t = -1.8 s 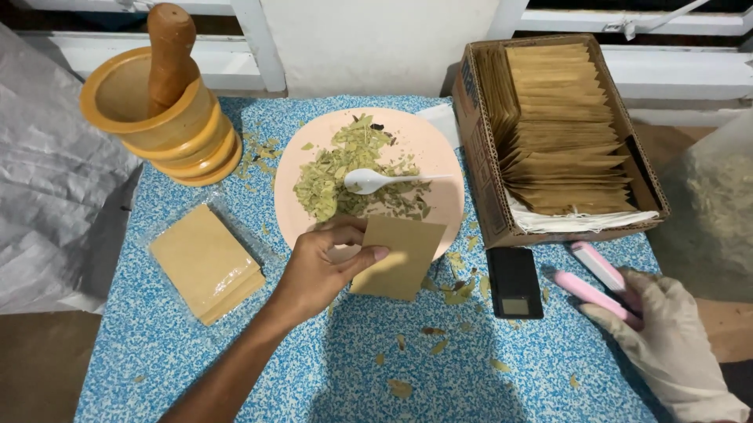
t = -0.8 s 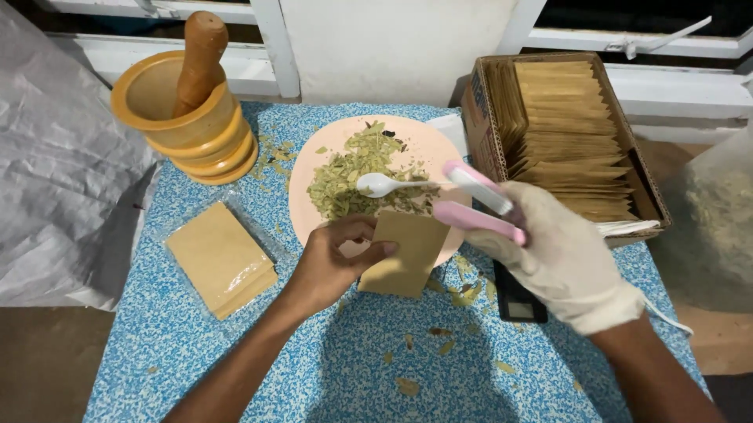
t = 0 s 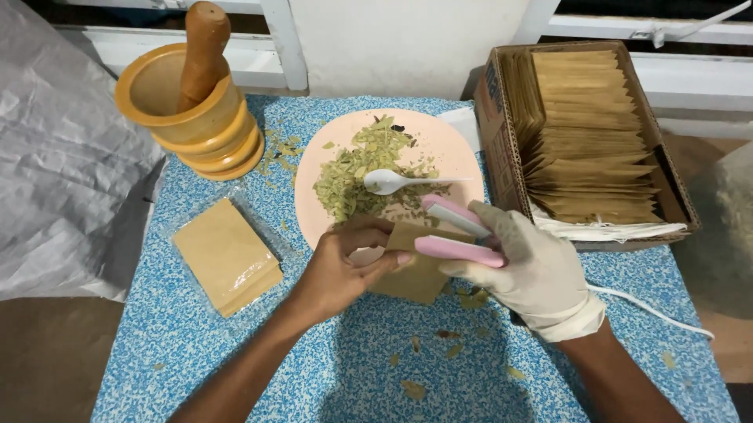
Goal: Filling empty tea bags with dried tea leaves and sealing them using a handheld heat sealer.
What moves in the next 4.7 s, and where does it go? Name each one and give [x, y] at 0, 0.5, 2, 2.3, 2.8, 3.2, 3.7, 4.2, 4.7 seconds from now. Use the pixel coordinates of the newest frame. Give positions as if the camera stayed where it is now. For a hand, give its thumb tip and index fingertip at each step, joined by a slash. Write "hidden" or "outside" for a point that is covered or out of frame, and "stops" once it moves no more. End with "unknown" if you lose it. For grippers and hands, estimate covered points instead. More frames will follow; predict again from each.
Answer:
pink handheld heat sealer: [487, 243] [480, 254] [478, 259] stops
brown paper tea bag: [414, 263] [419, 270] [418, 276] [418, 276] [418, 277] [417, 277] [417, 278] [417, 279] [416, 285]
left hand: [406, 259]/[406, 242] [412, 265]/[413, 246] [415, 267]/[418, 253] [415, 267]/[418, 253] [414, 268]/[418, 254] [413, 271]/[418, 254] [416, 269]/[413, 266] [415, 269]/[411, 266] [420, 273]/[421, 276]
right hand: [449, 266]/[472, 206] [435, 270]/[484, 251] [477, 222]/[410, 228] [482, 220]/[418, 215] [485, 221]/[421, 218] [479, 228]/[414, 231] [443, 269]/[472, 260] stops

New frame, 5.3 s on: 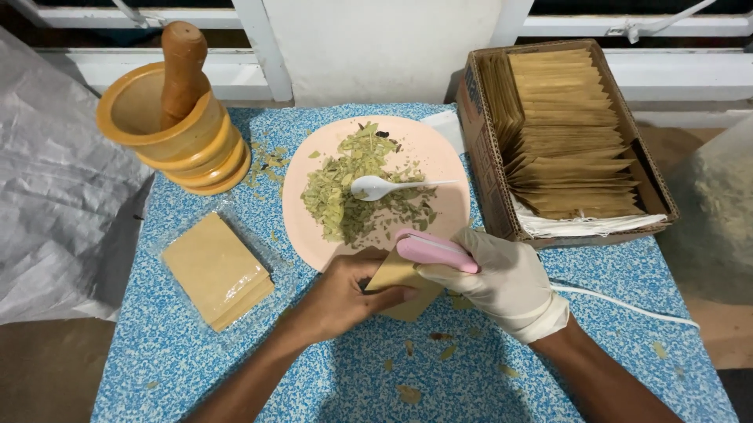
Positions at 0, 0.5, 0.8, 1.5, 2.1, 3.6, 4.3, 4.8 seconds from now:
pink handheld heat sealer: [465, 260] [461, 260] [462, 260] [473, 246] [478, 241] [468, 250] stops
brown paper tea bag: [405, 282] [400, 280] [399, 276] [404, 263] [408, 253] [407, 267] stops
left hand: [406, 297]/[416, 287] [405, 281]/[408, 274] [396, 269]/[394, 264] [382, 251]/[382, 250] [373, 247]/[382, 243] [384, 256]/[392, 248] [387, 251]/[394, 247] [384, 247]/[389, 244]
right hand: [432, 264]/[463, 266] [420, 261]/[455, 263] [420, 260]/[456, 263] [434, 253]/[461, 261] [435, 247]/[459, 250] [429, 254]/[461, 254] [424, 260]/[457, 263] [426, 258]/[459, 260]

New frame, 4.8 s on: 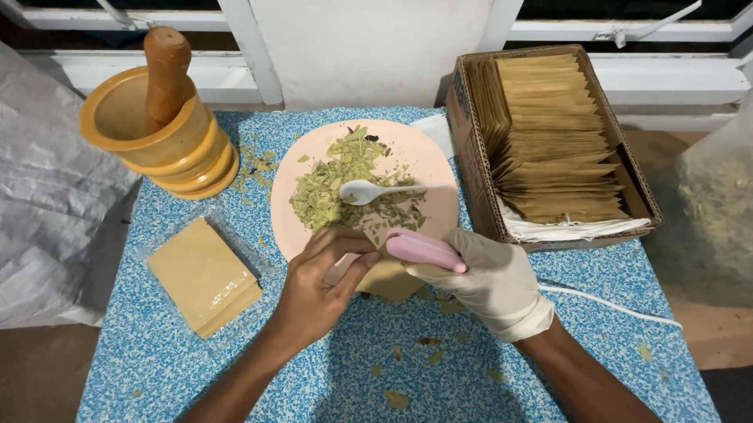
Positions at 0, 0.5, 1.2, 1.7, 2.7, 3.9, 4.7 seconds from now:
pink handheld heat sealer: [452, 260] [455, 257] [457, 255] [456, 256] [463, 250] [478, 238] [452, 255]
brown paper tea bag: [391, 273] [392, 270] [395, 266] [396, 272] [399, 262] [408, 249] [394, 268]
left hand: [371, 253]/[376, 250] [366, 255]/[374, 252] [372, 263]/[380, 255] [376, 266]/[375, 267] [377, 261]/[369, 260] [371, 255]/[359, 256] [376, 261]/[376, 255]
right hand: [414, 263]/[447, 266] [417, 261]/[451, 263] [417, 260]/[446, 261] [414, 259]/[447, 262] [421, 257]/[449, 261] [441, 239]/[460, 246] [415, 260]/[448, 270]

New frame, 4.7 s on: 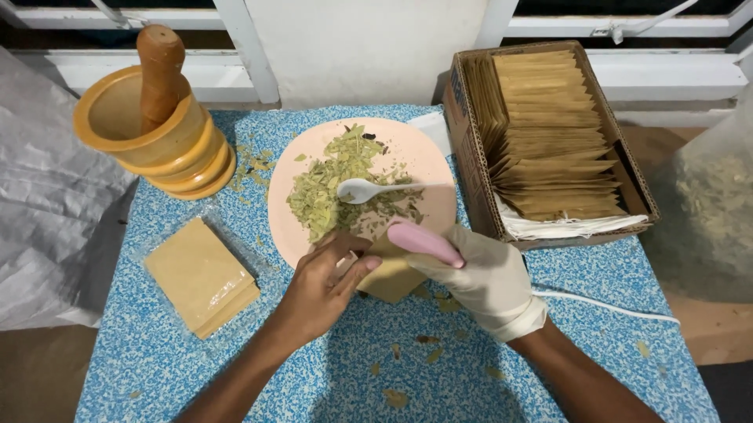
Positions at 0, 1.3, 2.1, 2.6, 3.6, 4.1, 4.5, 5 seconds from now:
brown paper tea bag: [392, 268] [385, 284] stops
left hand: [373, 261]/[373, 254] [376, 258]/[377, 258] [368, 262]/[372, 253] [361, 258]/[368, 249] [360, 251]/[369, 246] [370, 260]/[374, 255] [373, 262]/[370, 257] [378, 268]/[370, 261]
right hand: [413, 260]/[445, 269] [407, 268]/[440, 273] stops

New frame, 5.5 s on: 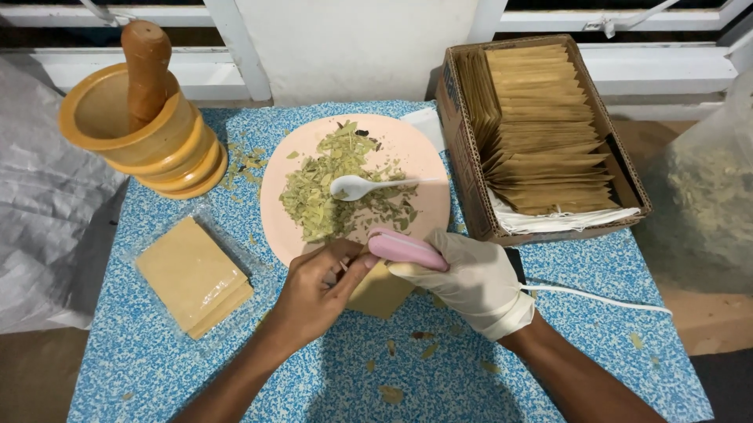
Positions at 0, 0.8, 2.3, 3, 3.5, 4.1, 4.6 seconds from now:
pink handheld heat sealer: [434, 258] [434, 256] [438, 256] [596, 303] [604, 305] [626, 312] [626, 312]
brown paper tea bag: [378, 283] [378, 286] [381, 291] [381, 275] [384, 274] [406, 243] [431, 215]
left hand: [371, 258]/[368, 254] [361, 254]/[364, 257] [366, 260]/[375, 256] [357, 256]/[363, 253] [358, 253]/[361, 255] [390, 235]/[397, 229] [372, 219]/[384, 214]
right hand: [396, 265]/[436, 267] [398, 265]/[435, 266] [402, 269]/[428, 261] [557, 314]/[565, 287] [577, 298]/[590, 272] [415, 252]/[406, 213] [446, 203]/[436, 173]

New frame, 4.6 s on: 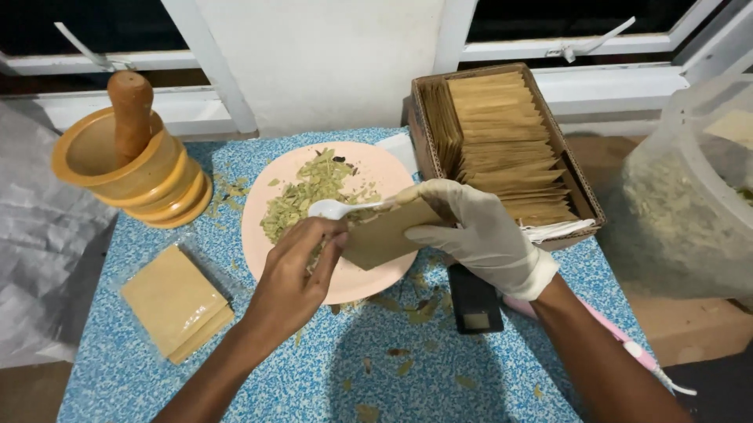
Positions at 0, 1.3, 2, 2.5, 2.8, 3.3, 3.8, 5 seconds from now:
brown paper tea bag: [392, 233] [545, 104] [559, 94] [555, 95] [551, 95] [550, 93] [535, 89] [503, 131]
left hand: [339, 239]/[351, 234] [482, 184]/[479, 185] [507, 172]/[496, 161] [525, 169]/[500, 149] [520, 164]/[499, 148] [517, 162]/[502, 142] [515, 164]/[498, 149] [462, 160]/[460, 160]
right hand: [404, 221]/[396, 194] [565, 103]/[575, 113] [580, 96]/[591, 97] [577, 97]/[587, 95] [571, 95]/[581, 94] [571, 95]/[580, 92] [554, 91]/[566, 90] [532, 134]/[525, 120]

